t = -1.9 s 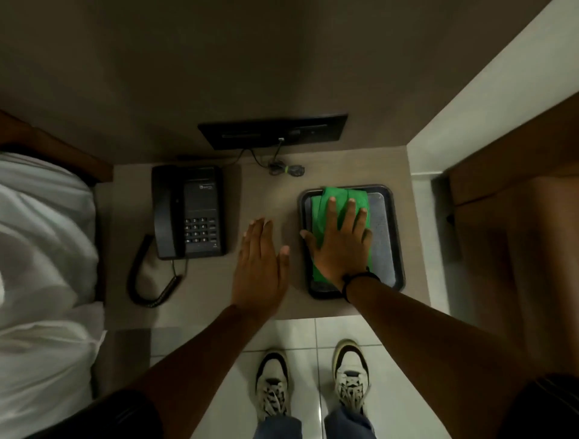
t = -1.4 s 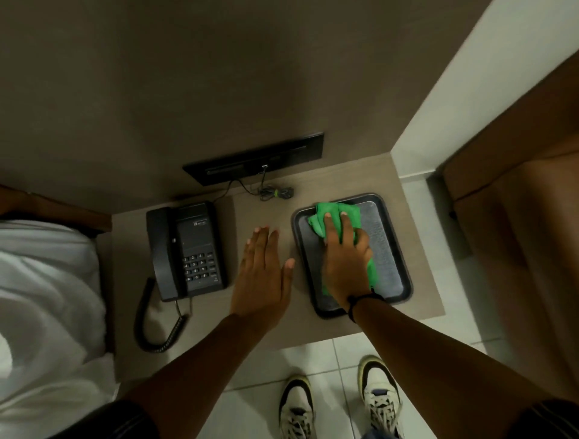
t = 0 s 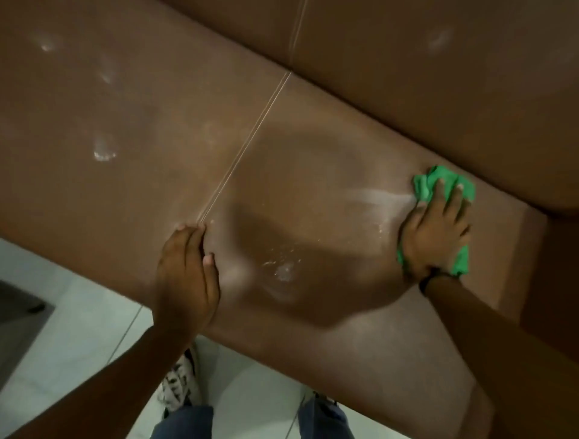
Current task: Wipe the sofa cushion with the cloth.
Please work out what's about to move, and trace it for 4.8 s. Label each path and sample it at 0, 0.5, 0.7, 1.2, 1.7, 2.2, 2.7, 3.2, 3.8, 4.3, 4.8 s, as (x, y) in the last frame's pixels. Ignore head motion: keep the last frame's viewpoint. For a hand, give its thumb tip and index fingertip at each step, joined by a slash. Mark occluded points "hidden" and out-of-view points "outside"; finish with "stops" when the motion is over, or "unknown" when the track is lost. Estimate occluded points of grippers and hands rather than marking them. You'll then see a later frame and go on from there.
green cloth: (441, 215) (431, 194) (363, 204) (300, 278) (300, 270) (238, 195) (179, 155) (72, 126) (15, 97) (38, 83) (24, 16)
left hand: (207, 254)/(197, 231) (220, 236)/(203, 213) (219, 239)/(201, 215) (214, 246)/(201, 217) (209, 247)/(198, 217) (161, 228)/(148, 198) (99, 187)/(78, 158) (74, 178)/(50, 153) (24, 157)/outside (6, 150)/outside outside
right hand: (422, 204)/(441, 186) (405, 192)/(418, 165) (341, 237)/(340, 203) (282, 299)/(282, 259) (280, 274)/(292, 238) (227, 207)/(241, 171) (186, 166)/(199, 131) (87, 162)/(97, 131) (35, 139)/(53, 114) (76, 129)/(64, 90) (54, 57)/(51, 20)

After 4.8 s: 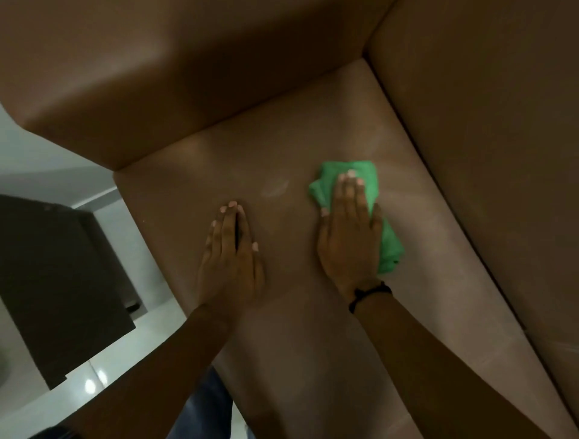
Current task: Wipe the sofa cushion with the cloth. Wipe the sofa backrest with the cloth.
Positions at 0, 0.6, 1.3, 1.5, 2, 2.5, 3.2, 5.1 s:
green cloth: (356, 213) (343, 174) (406, 185) (394, 200) outside outside outside outside
left hand: (251, 243)/(234, 209) (242, 211)/(226, 178) (307, 179)/(298, 146) (320, 187)/(310, 155) (403, 215)/(389, 186) (402, 215)/(389, 183) (398, 229)/(384, 195) (474, 396)/(465, 358)
right hand: (333, 215)/(351, 184) (318, 171)/(340, 140) (378, 198)/(385, 165) (388, 215)/(386, 178) outside outside outside outside

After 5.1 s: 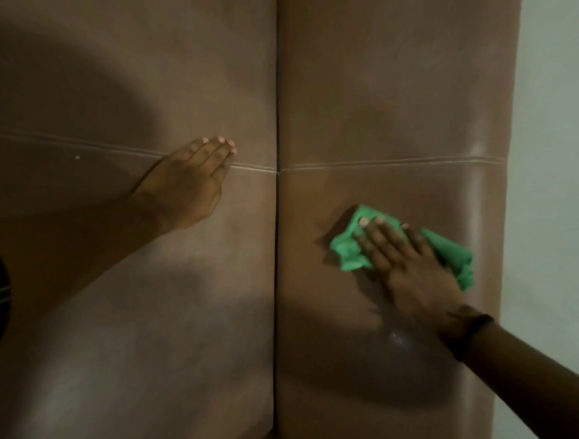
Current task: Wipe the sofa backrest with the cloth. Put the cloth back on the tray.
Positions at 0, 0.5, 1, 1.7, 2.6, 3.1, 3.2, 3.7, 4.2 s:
green cloth: (398, 246) (412, 236) (426, 226) (380, 235) (364, 285) (176, 186) outside hidden hidden

